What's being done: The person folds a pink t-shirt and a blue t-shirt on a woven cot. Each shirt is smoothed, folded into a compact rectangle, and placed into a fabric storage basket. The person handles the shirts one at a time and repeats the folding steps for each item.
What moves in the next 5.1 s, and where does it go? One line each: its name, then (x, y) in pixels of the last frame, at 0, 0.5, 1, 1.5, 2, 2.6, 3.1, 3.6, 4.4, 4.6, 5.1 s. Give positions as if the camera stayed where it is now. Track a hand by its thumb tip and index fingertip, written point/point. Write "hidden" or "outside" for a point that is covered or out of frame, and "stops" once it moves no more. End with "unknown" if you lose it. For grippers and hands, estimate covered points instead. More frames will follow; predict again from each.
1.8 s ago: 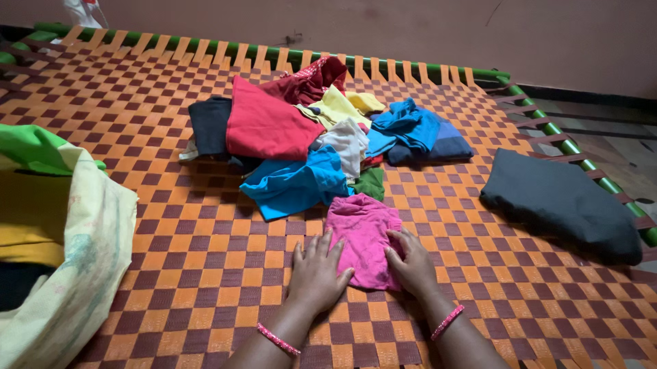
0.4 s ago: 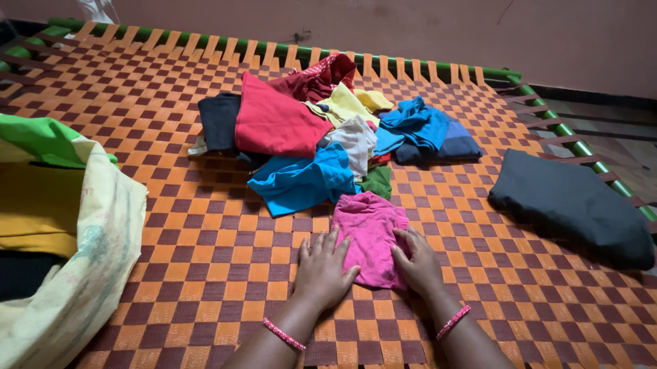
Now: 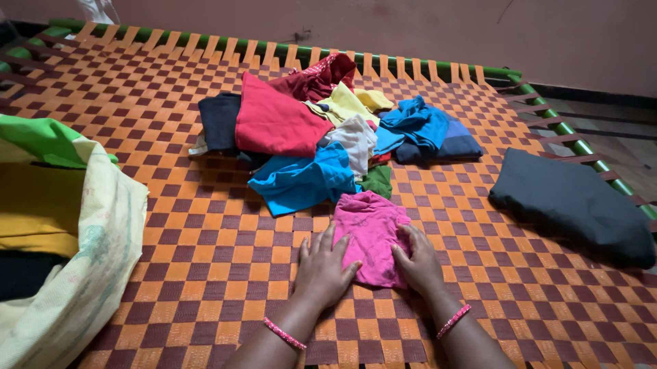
pink printed leggings: (371, 239) (372, 248) (369, 248) (369, 248) (370, 247) (376, 253) (378, 254) (375, 252) (366, 250) stops
left hand: (359, 262)/(345, 234) (356, 254)/(344, 262) (339, 240)/(339, 238) (342, 241)/(344, 236) (357, 260)/(345, 233) (357, 265)/(354, 240) (349, 252)/(350, 238) (357, 250)/(356, 235) (341, 246)/(339, 220) (315, 231)/(312, 213) (326, 238)/(315, 216)
right hand: (392, 246)/(400, 224) (399, 241)/(409, 220) (398, 244)/(408, 228) (400, 241)/(409, 233) (397, 250)/(411, 214) (397, 246)/(399, 228) (401, 246)/(410, 231) (399, 257)/(410, 227) (389, 252)/(387, 223) (407, 244)/(409, 226) (392, 255)/(398, 226)

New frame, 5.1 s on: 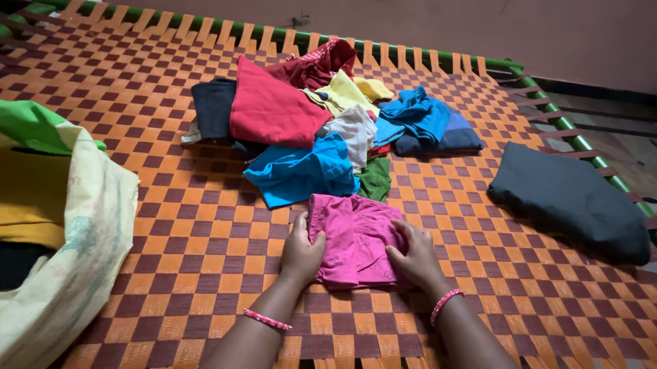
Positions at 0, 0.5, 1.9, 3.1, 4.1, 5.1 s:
pink printed leggings: (356, 243) (359, 243) (378, 239) (356, 250) (344, 251) (341, 251)
left hand: (321, 232)/(310, 210) (327, 237)/(312, 208) (262, 208)/(256, 160) (194, 225)/(171, 193) (230, 231)/(221, 198) (341, 267)/(316, 229)
right hand: (387, 250)/(394, 220) (390, 253)/(394, 238) (504, 231)/(509, 214) (520, 246)/(521, 233) (490, 228)/(506, 210) (400, 253)/(416, 229)

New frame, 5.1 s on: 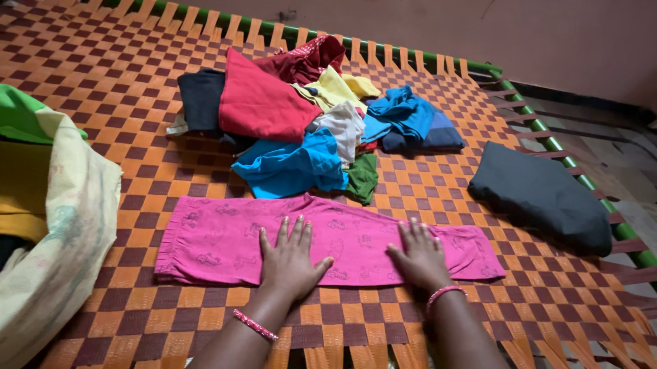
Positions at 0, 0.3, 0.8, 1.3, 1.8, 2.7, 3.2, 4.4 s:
left hand: (331, 258)/(306, 221) (331, 258)/(306, 221) (331, 258)/(308, 220) (328, 254)/(305, 219) (327, 256)/(305, 220) (330, 256)/(306, 218) (228, 223)/(197, 201) (246, 196)/(216, 171)
right hand: (388, 244)/(403, 221) (430, 230)/(455, 217) (335, 264)/(343, 229) (440, 231)/(460, 219) (354, 265)/(360, 226) (336, 246)/(346, 217) (332, 255)/(344, 217) (333, 253)/(344, 216)

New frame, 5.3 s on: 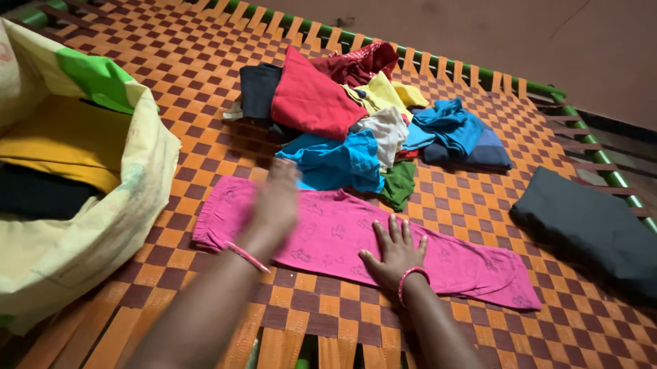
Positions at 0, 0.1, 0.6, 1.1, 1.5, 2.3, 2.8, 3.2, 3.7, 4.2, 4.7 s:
left hand: (291, 192)/(291, 158) (351, 235)/(349, 200) (335, 225)/(323, 189) (256, 187)/(264, 168) (389, 252)/(373, 219) (383, 255)/(370, 221) (380, 255)/(369, 221) (381, 260)/(370, 221) (348, 236)/(331, 202) (253, 211)/(239, 185) (364, 247)/(351, 210)
right hand: (361, 255)/(377, 221) (361, 256)/(378, 223) (362, 255)/(379, 221) (364, 256)/(381, 221) (373, 256)/(383, 221) (413, 262)/(429, 233) (485, 274)/(504, 256) (374, 262)/(381, 233) (387, 260)/(395, 230) stops

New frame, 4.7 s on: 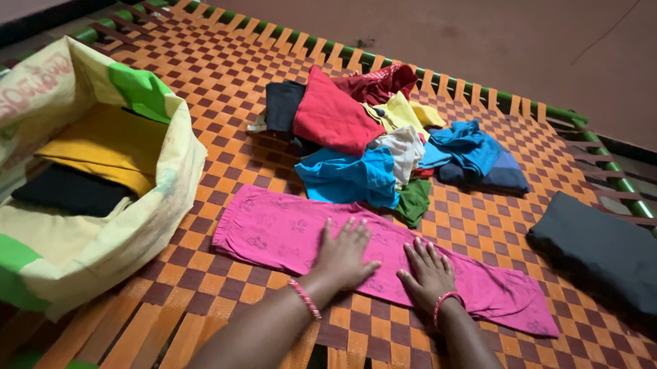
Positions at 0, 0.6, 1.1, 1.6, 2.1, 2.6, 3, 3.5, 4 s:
left hand: (380, 260)/(367, 222) (277, 225)/(260, 196) (364, 249)/(358, 213) (317, 224)/(303, 195) (278, 202)/(278, 179) (403, 275)/(391, 242) stops
right hand: (400, 272)/(409, 243) (398, 273)/(407, 244) (400, 273)/(409, 244) (399, 275)/(407, 245) (399, 272)/(409, 244) (403, 276)/(410, 246) (435, 276)/(448, 252) (478, 270)/(506, 265) (411, 276)/(426, 252)

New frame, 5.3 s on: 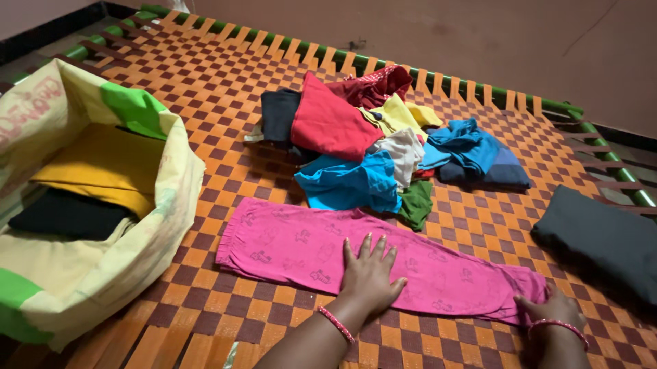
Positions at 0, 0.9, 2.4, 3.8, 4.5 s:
pink printed leggings: (378, 260) (350, 256) (340, 255) (335, 255) (363, 265)
left hand: (404, 280)/(392, 245) (361, 225)/(376, 233) (305, 246)/(290, 213) (291, 241)/(278, 206) (317, 258)/(304, 222)
right hand: (514, 298)/(550, 286) (431, 265)/(453, 226) (403, 280)/(403, 259) (408, 274)/(411, 252) (450, 281)/(446, 251)

